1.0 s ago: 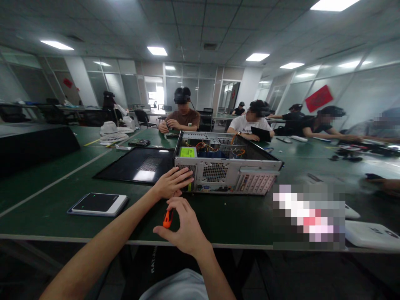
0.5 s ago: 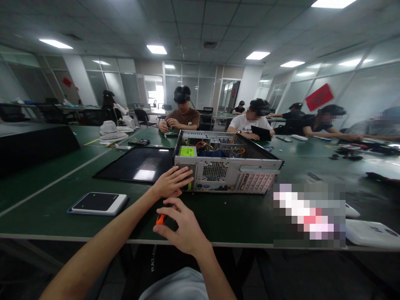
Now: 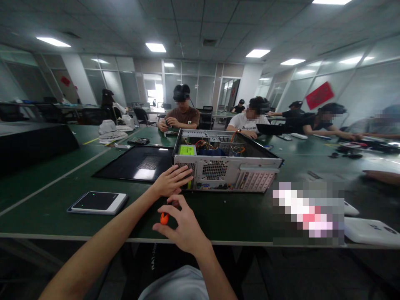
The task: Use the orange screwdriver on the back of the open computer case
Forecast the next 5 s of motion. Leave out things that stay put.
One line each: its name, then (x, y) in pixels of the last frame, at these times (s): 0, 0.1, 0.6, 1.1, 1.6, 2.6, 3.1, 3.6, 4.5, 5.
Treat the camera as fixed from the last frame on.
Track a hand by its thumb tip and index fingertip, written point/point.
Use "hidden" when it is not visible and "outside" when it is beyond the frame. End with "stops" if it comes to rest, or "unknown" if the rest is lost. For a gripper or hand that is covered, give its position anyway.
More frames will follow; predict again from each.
orange and black screwdriver: (166, 214) (165, 213) (167, 210) (200, 196) (223, 204) (221, 201) (227, 199) stops
left hand: (180, 186)/(192, 178) (180, 187)/(192, 178) (180, 186)/(192, 178) (182, 189)/(192, 179) (171, 176)/(170, 178) (191, 193)/(191, 194) (204, 193)/(203, 191) (198, 194)/(200, 195) (196, 190)/(199, 192) (196, 189)/(199, 191)
right hand: (152, 228)/(157, 211) (152, 228)/(159, 206) (160, 217)/(156, 205) (214, 196)/(198, 192) (248, 199)/(230, 198) (244, 199)/(228, 197) (250, 202)/(233, 196) stops

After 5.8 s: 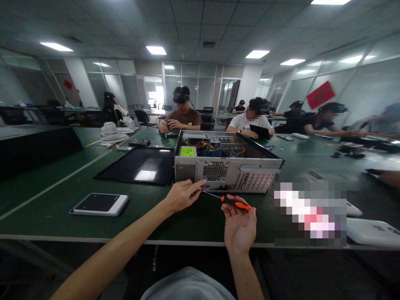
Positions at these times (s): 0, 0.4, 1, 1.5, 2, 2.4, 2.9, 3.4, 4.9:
orange and black screwdriver: (229, 200) (228, 200) (226, 199) (225, 199) (216, 200) (203, 197) (200, 188) (203, 184) (197, 186)
left hand: (198, 190)/(205, 180) (199, 190)/(205, 179) (198, 189)/(204, 181) (198, 188)/(203, 182) (193, 184)/(198, 180) (194, 172)/(201, 164) (196, 164)/(203, 150) (187, 162)/(189, 146) (195, 165)/(198, 150)
right hand: (255, 205)/(236, 199) (253, 205)/(235, 198) (252, 204)/(235, 197) (250, 203)/(234, 197) (232, 206)/(223, 203) (199, 211)/(200, 198) (194, 199)/(199, 187) (196, 192)/(202, 185) (195, 204)/(195, 187)

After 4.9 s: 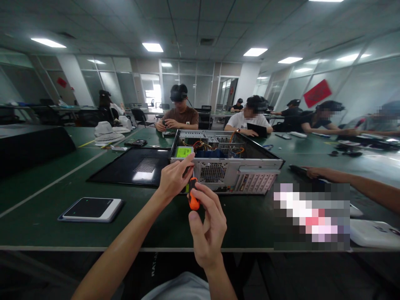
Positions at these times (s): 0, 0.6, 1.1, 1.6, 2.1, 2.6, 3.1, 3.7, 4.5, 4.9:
left hand: (192, 167)/(195, 151) (191, 167)/(190, 151) (183, 167)/(189, 159) (199, 151)/(189, 145) (198, 154)/(190, 148) stops
right hand: (191, 210)/(191, 192) (192, 210)/(200, 190) (193, 207)/(197, 195) (179, 208)/(182, 200) (182, 204)/(198, 203) (193, 206)/(194, 187) (188, 204)/(189, 191) (184, 205)/(193, 196) (190, 203)/(194, 194) (190, 203)/(194, 191)

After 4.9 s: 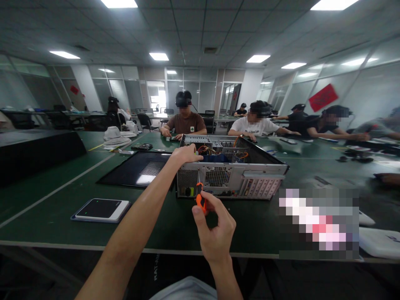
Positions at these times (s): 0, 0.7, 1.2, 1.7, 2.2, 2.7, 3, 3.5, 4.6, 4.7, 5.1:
orange and black screwdriver: (200, 194) (201, 193) (200, 193) (201, 192) (205, 191) (204, 192) (202, 197) (203, 195) (252, 214) (251, 212) (233, 211)
right hand: (196, 206)/(200, 194) (196, 207)/(201, 191) (194, 203)/(198, 213) (208, 198)/(193, 199) (212, 197)/(202, 193) (208, 198)/(201, 191) (206, 201)/(201, 194) (208, 198)/(199, 194) (232, 193)/(237, 201) (239, 194)/(240, 200) (233, 211)/(227, 207)

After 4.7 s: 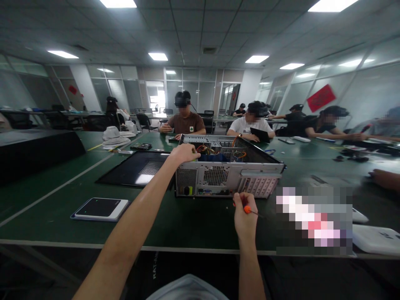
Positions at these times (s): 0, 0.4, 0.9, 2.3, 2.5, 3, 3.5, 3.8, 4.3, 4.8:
orange and black screwdriver: (248, 210) (231, 210) (226, 205) (205, 208) (204, 209) (204, 210) (200, 202) (201, 203) (203, 202) (204, 201)
left hand: (200, 155)/(195, 154) (198, 151)/(194, 153) (179, 157)/(182, 155) (199, 203)/(198, 201) (199, 202)/(198, 201) (195, 196)/(196, 197) (185, 183)/(186, 185) (183, 182)/(185, 183) (183, 181)/(185, 183) (187, 184)/(188, 186)
right hand: (237, 193)/(238, 198) (231, 209)/(226, 206) (217, 198)/(217, 202) (199, 204)/(201, 199) (199, 206)/(199, 204) (198, 202)/(200, 205) (200, 205)/(203, 207) (203, 205)/(202, 210) stops

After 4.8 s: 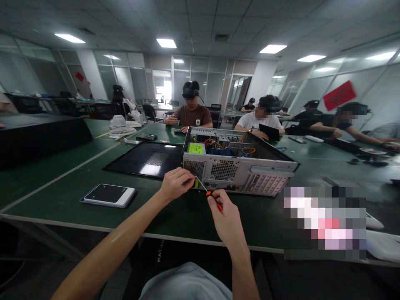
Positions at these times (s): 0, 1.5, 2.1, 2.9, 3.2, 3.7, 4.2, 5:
orange and black screwdriver: (211, 195) (205, 197) (173, 213) stops
left hand: (194, 177)/(194, 179) (186, 174)/(188, 175) (183, 184)/(180, 186) (174, 184)/(179, 184) (170, 154)/(175, 152) (207, 150)/(201, 145) stops
right hand: (210, 196)/(210, 200) (207, 201)/(199, 197) (160, 231)/(167, 207) (162, 230)/(162, 211) (162, 233)/(162, 216) (161, 231)/(161, 220) (162, 233)/(161, 215) (163, 228)/(163, 212)

